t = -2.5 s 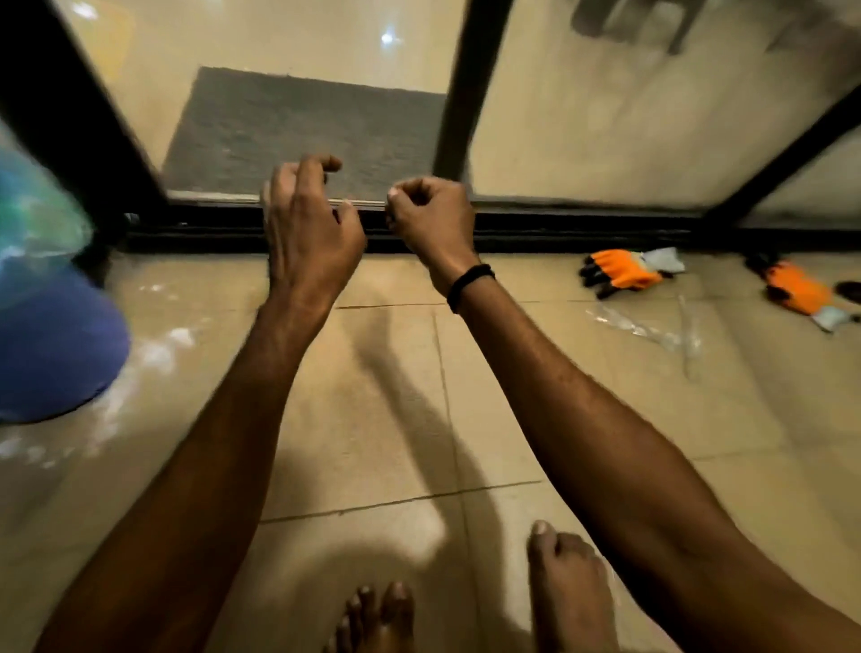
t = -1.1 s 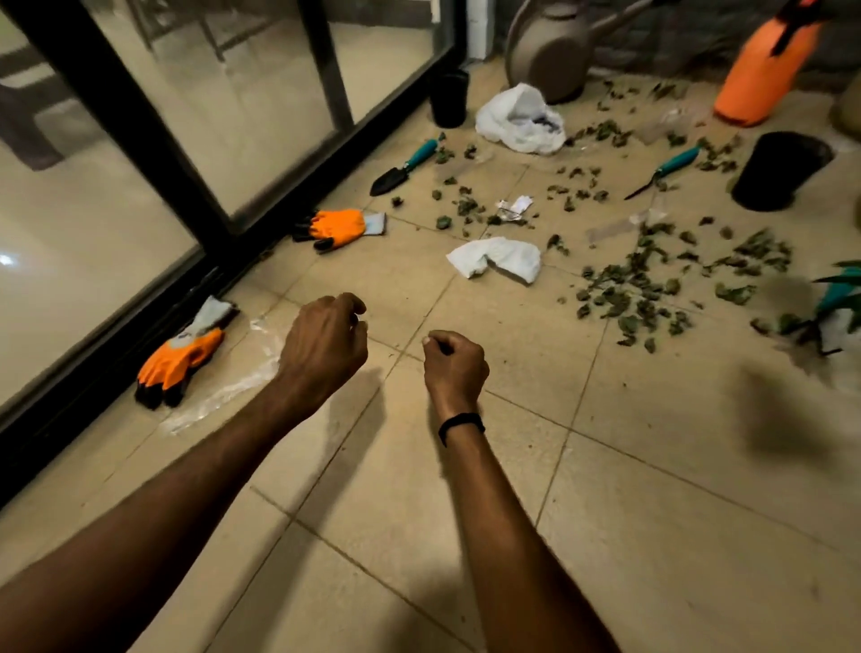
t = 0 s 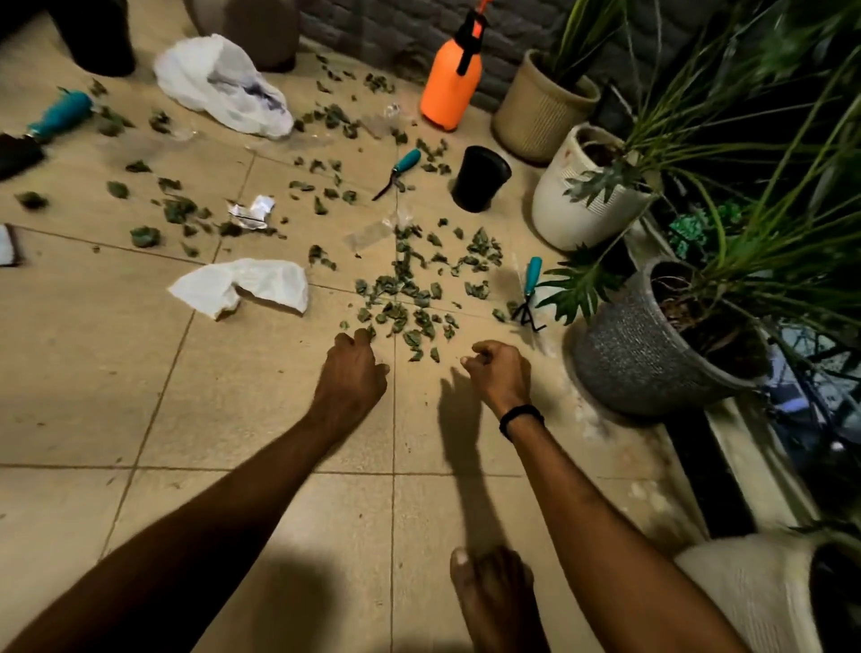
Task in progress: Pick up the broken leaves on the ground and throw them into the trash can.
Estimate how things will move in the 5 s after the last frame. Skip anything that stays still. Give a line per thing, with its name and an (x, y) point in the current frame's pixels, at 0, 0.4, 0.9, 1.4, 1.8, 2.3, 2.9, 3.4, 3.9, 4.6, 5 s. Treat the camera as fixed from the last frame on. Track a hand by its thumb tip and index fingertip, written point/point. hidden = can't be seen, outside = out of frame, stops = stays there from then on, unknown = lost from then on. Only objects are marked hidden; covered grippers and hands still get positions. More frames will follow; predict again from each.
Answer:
left hand: (386, 369)/(364, 343) (385, 356)/(364, 316) (438, 352)/(411, 315) (443, 307)/(444, 325) (463, 278)/(477, 278) (519, 369)/(494, 342) (474, 320)/(481, 322) (481, 250)/(463, 245) (479, 250)/(470, 253) (372, 248)/(380, 279) (383, 313)/(368, 318)
right hand: (464, 358)/(476, 348) (427, 352)/(428, 354) (451, 329)/(444, 322) (508, 305)/(512, 301) (516, 306)/(508, 319) unknown

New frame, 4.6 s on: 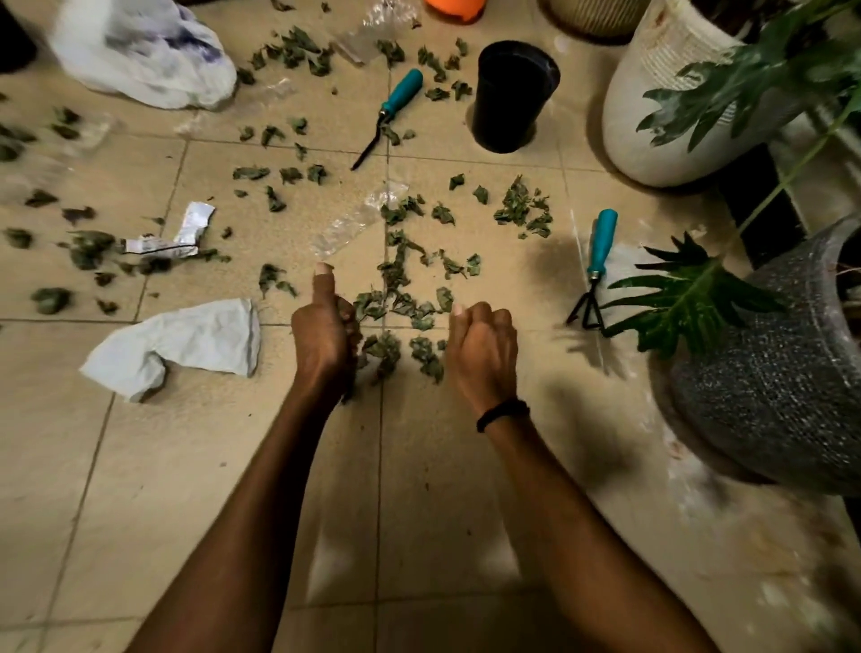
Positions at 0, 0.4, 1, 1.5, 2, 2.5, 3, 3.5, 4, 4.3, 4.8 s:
handful of broken green leaves: (379, 350) (379, 350) (379, 350) (350, 352) (338, 323) (352, 323) (338, 335) (312, 320) outside hidden hidden
handful of broken green leaves: (425, 320) (425, 320) (425, 320) (444, 328) (437, 324) (440, 319) (441, 328) (400, 320) outside hidden hidden
left hand: (323, 273)/(340, 320) (356, 363)/(342, 365) (315, 352)/(319, 363) (374, 351)/(362, 356) (354, 328)/(340, 306) (371, 326)/(359, 325) (349, 337)/(350, 350) (319, 321)/(316, 350) unknown
right hand: (461, 312)/(469, 319) (471, 311)/(475, 326) (450, 350)/(455, 343) (457, 339)/(459, 323) (429, 333)/(442, 321) (413, 323)/(451, 292) (423, 318)/(438, 338) (385, 310)/(387, 335) unknown

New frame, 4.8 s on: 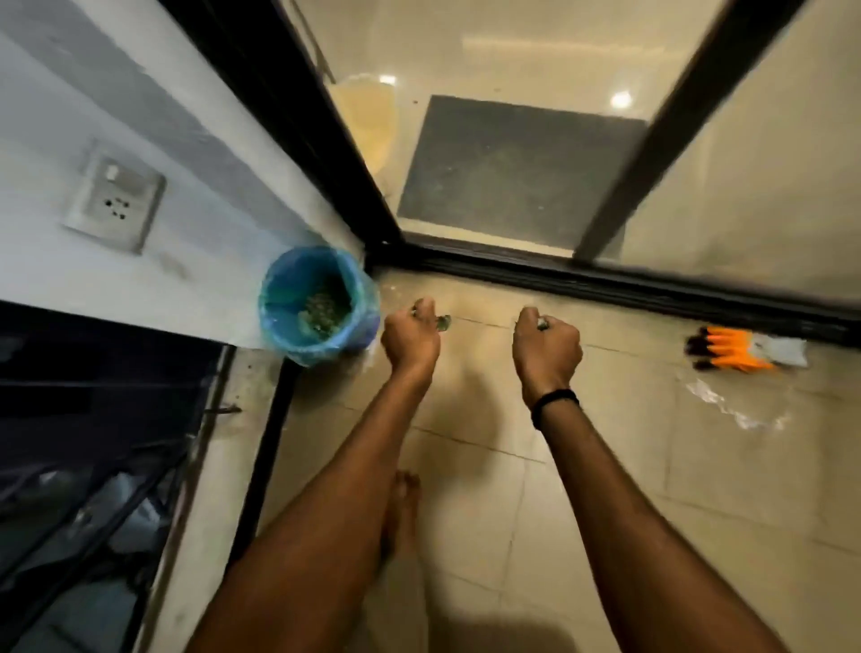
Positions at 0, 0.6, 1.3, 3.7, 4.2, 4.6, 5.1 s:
handful of broken green leaves: (424, 319) (322, 310) (322, 310) hidden hidden hidden hidden
handful of broken green leaves: (542, 324) (336, 304) (336, 304) hidden hidden hidden hidden
left hand: (423, 299)/(432, 329) (264, 290)/(293, 297) (402, 314)/(432, 331) outside outside outside outside
right hand: (531, 312)/(521, 345) (342, 267)/(316, 285) (502, 334)/(484, 330) outside outside outside outside

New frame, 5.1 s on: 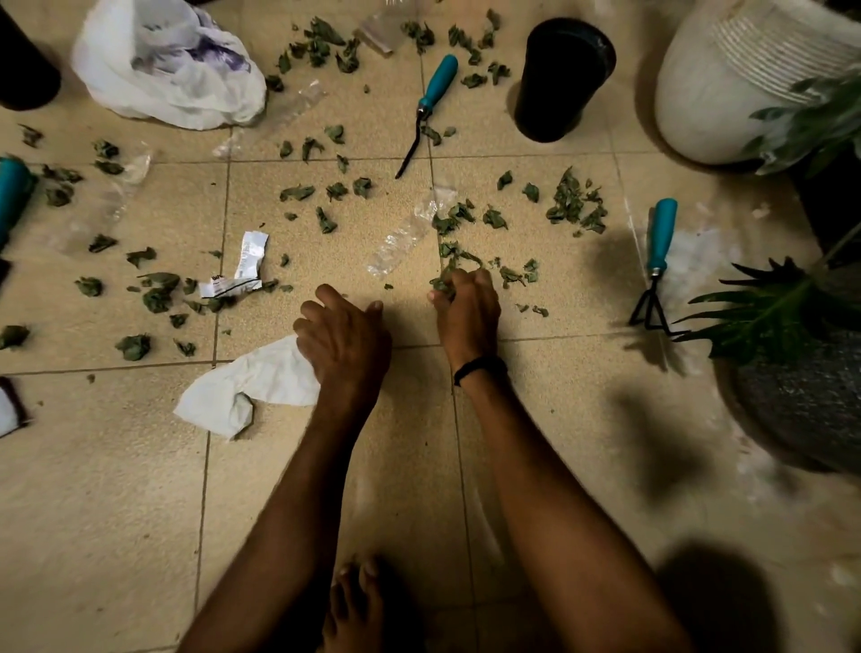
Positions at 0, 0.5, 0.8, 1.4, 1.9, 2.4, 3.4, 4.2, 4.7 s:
handful of broken green leaves: (339, 304) (347, 304) (332, 302) (374, 269) (450, 242) (446, 222) (448, 254) (471, 247) (465, 238)
handful of broken green leaves: (449, 285) (467, 304) (476, 287) (514, 283) (517, 273) (512, 229) (535, 283) (571, 292) (518, 289)
left hand: (375, 302)/(332, 303) (367, 307)/(349, 293) (350, 297)/(315, 290) (389, 273)/(378, 263) (490, 241)/(447, 243) (446, 226)/(455, 236) (449, 250)/(457, 262) (503, 245)/(476, 247) (467, 236)/(465, 221)
right hand: (437, 294)/(442, 283) (451, 310)/(461, 306) (470, 291)/(471, 280) (505, 290)/(511, 279) (513, 272)/(518, 277) (486, 233)/(512, 225) (531, 272)/(530, 288) (576, 261)/(580, 268) (507, 285)/(504, 287)

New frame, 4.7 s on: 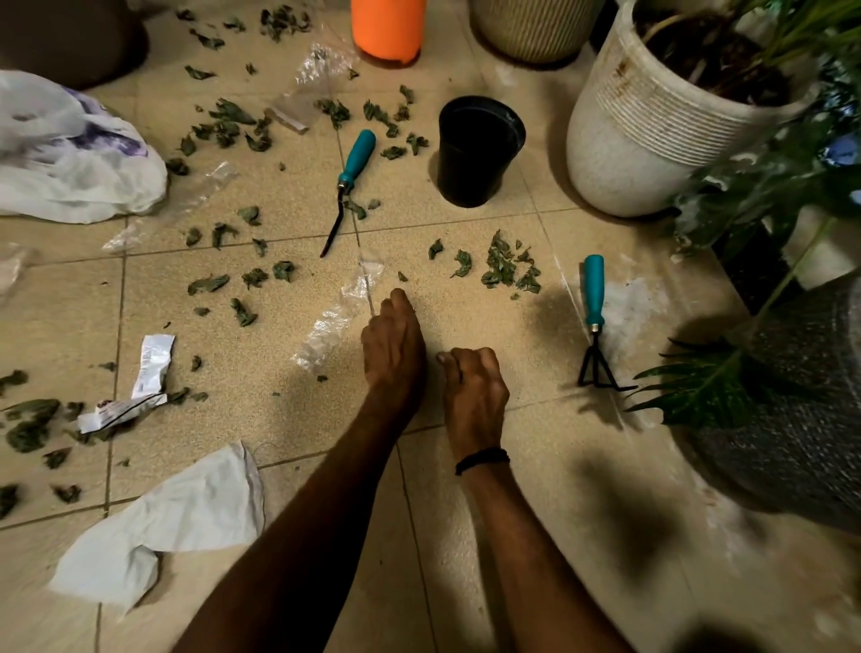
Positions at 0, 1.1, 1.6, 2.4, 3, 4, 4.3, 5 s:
handful of broken green leaves: (400, 318) (419, 297) (441, 275) (414, 261) (411, 260) outside hidden hidden
handful of broken green leaves: (461, 368) (485, 297) (519, 319) (513, 292) (495, 320) (183, 525) hidden hidden
left hand: (402, 314)/(398, 298) (422, 284)/(425, 277) (465, 269)/(453, 266) (426, 248)/(422, 255) (423, 243)/(420, 255) outside unknown
right hand: (450, 361)/(448, 362) (494, 281)/(485, 300) (535, 301)/(518, 302) (522, 286)/(519, 291) (489, 299)/(491, 319) outside unknown

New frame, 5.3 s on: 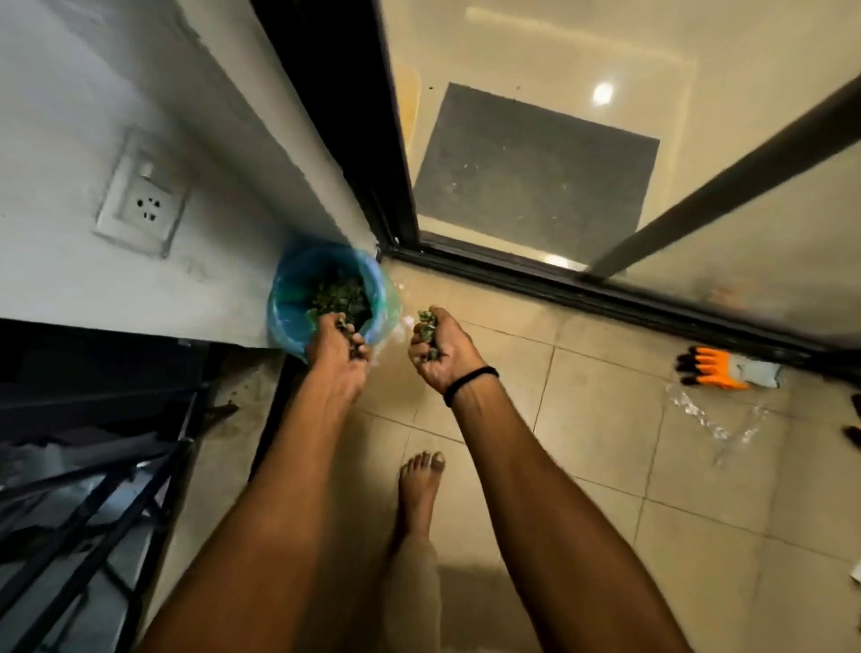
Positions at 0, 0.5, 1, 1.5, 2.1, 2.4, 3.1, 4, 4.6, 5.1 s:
handful of broken green leaves: (348, 333) (330, 293) (330, 293) hidden hidden hidden hidden hidden hidden hidden
handful of broken green leaves: (428, 334) (343, 291) (343, 291) hidden hidden hidden hidden hidden hidden hidden
left hand: (345, 315)/(346, 320) (272, 302)/(291, 306) (340, 306)/(358, 311) (623, 352)/(625, 363) outside outside outside outside outside outside
right hand: (430, 311)/(426, 319) (372, 277)/(344, 300) (418, 297)/(392, 298) (707, 402)/(693, 392) outside outside outside outside outside outside

